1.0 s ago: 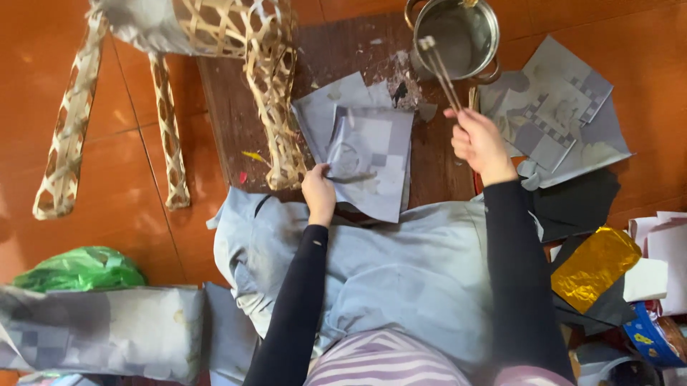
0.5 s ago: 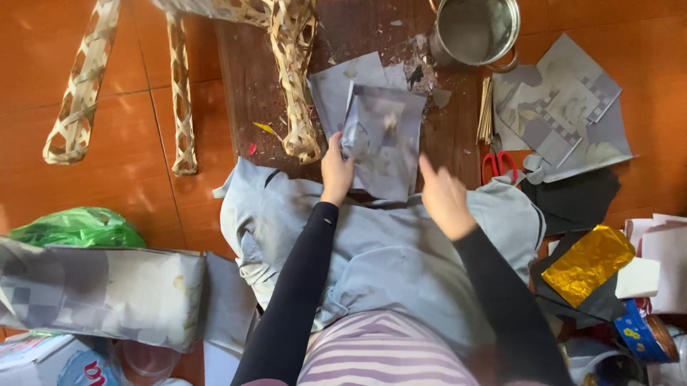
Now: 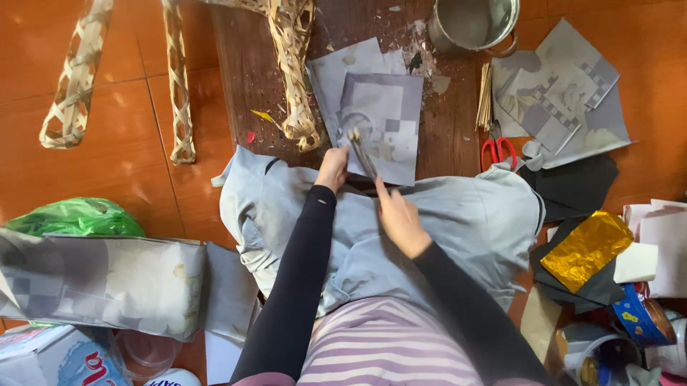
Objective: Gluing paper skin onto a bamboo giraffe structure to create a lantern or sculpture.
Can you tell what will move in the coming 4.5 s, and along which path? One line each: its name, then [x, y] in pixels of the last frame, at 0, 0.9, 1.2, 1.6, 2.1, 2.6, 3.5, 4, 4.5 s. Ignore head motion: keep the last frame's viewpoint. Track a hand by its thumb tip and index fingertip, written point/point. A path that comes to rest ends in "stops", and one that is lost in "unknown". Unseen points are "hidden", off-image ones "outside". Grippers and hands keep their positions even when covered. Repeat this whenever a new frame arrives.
wooden glue brush: [366, 161] [428, 169] [441, 185] [388, 103] [450, 116] [383, 116] [433, 47] stops
gray patterned paper sheet: [381, 127] [384, 128] [384, 129] [383, 120] [382, 128] [387, 126] [377, 103] [431, 102] [506, 100]
woven bamboo giraffe frame: [263, 6] [263, 6] [263, 6] [263, 6] [263, 6] [263, 6] [263, 6] [263, 6] outside
left hand: [349, 145]/[353, 148] [351, 148]/[352, 149] [352, 152]/[352, 150] [351, 147]/[351, 144] [349, 149]/[349, 144] [350, 153]/[351, 146] [351, 125]/[357, 134] [364, 141]/[341, 122] [271, 91]/[282, 86]
right hand: [384, 201]/[378, 177] [437, 215]/[439, 201] [451, 218]/[454, 211] [392, 138]/[393, 133] [446, 152]/[447, 140] [387, 164]/[381, 149] [373, 147]/[370, 139] unknown

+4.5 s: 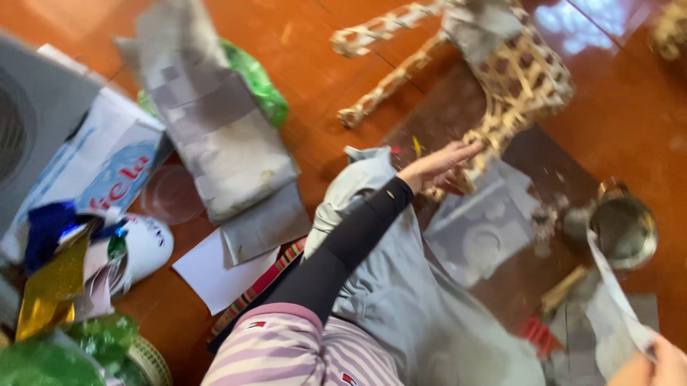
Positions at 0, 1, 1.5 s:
gray patterned paper sheet: [615, 311] [546, 277] [497, 213]
woven bamboo giraffe frame: [508, 62] [549, 110] [549, 110]
left hand: [474, 147]/[472, 149] [481, 260]/[485, 249] [480, 172]/[470, 178]
right hand: [639, 362]/[636, 348] [592, 234]/[587, 228] [574, 162]/[577, 169]

